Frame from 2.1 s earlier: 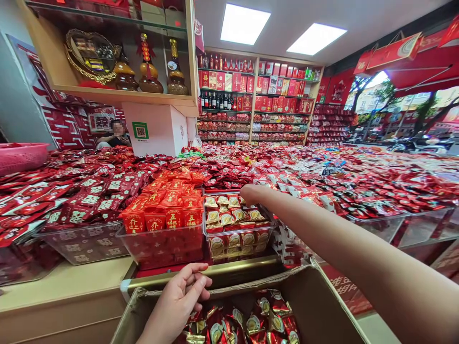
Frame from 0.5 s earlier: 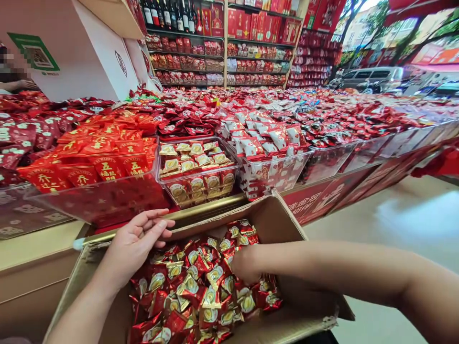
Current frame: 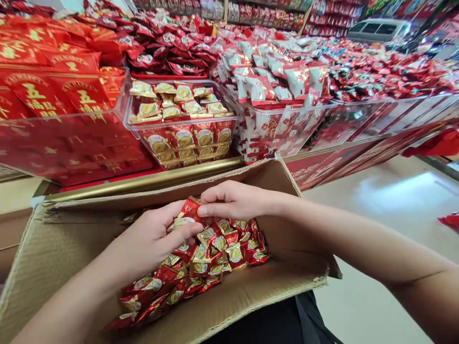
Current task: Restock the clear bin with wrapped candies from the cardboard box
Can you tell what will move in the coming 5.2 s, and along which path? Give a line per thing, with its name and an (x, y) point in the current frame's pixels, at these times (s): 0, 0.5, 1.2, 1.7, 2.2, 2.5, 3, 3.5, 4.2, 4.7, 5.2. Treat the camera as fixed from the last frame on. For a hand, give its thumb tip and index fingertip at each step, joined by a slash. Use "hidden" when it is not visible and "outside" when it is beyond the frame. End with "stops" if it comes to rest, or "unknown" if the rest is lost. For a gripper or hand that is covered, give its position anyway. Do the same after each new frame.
red and gold durian candy: (188, 216) (189, 203) (188, 204) (177, 194) (190, 115) hidden hidden hidden hidden hidden hidden
left hand: (201, 228)/(206, 212) (197, 207)/(209, 201) (191, 210)/(205, 197) (180, 196)/(195, 191) (144, 149)/(165, 158) (177, 85)/(187, 79) (184, 98)/(185, 91) (187, 96)/(187, 83) (190, 96)/(189, 92) (181, 95)/(180, 89) (171, 104)/(171, 91)
right hand: (200, 218)/(209, 225) (202, 208)/(208, 216) (204, 194)/(211, 209) (194, 187)/(205, 198) (209, 124)/(206, 134) (203, 58)/(198, 67) (195, 77)/(195, 86) (199, 83)/(194, 86) (201, 89)/(195, 85) (198, 90)/(192, 89) (195, 98)/(189, 86)

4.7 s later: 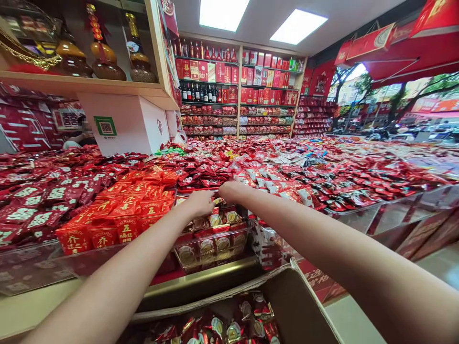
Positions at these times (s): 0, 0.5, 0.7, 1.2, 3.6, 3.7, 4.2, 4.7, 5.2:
red and gold durian candy: hidden hidden hidden hidden hidden outside (216, 317) (206, 336) hidden
left hand: (215, 205)/(214, 199) (207, 210)/(208, 199) (209, 210)/(210, 200) (212, 211)/(211, 201) outside outside/(217, 342) (220, 336)/(220, 300) (202, 335)/(204, 291) (159, 280)/(165, 276)
right hand: (226, 201)/(222, 199) (224, 207)/(220, 197) (222, 201)/(220, 199) (223, 201)/(220, 198) outside outside (220, 295)/(226, 306) outside/(206, 316) (225, 227)/(225, 225)

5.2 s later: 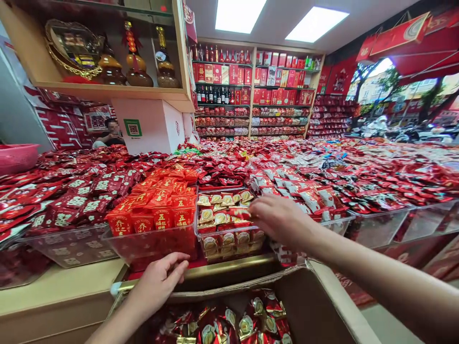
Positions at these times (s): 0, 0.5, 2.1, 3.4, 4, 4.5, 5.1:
red and gold durian candy: hidden hidden hidden hidden (232, 317) (229, 321) (236, 299)
left hand: (190, 262)/(193, 261) (186, 270)/(193, 268) (187, 269)/(193, 268) (189, 271)/(191, 262) (238, 314)/(244, 297) unknown
right hand: (251, 218)/(250, 217) (225, 210)/(226, 211) (224, 218)/(221, 211) outside (238, 301)/(242, 302) (240, 312)/(244, 315) (248, 291)/(251, 298)

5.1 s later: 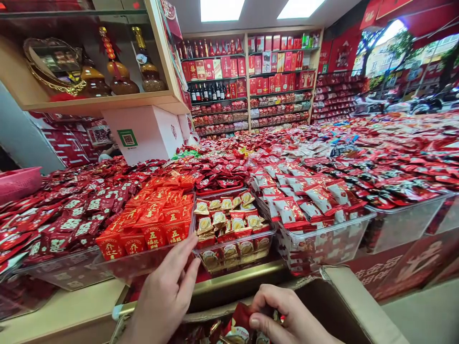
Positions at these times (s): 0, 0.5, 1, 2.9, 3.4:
red and gold durian candy: (240, 328) (230, 246) (209, 223) hidden hidden
left hand: (199, 268)/(202, 242) (203, 255)/(211, 242) (199, 260)/(209, 243) (223, 313)/(240, 304) outside/(244, 319)
right hand: (253, 318)/(257, 324) (249, 244)/(245, 247) (213, 222)/(212, 223) outside outside

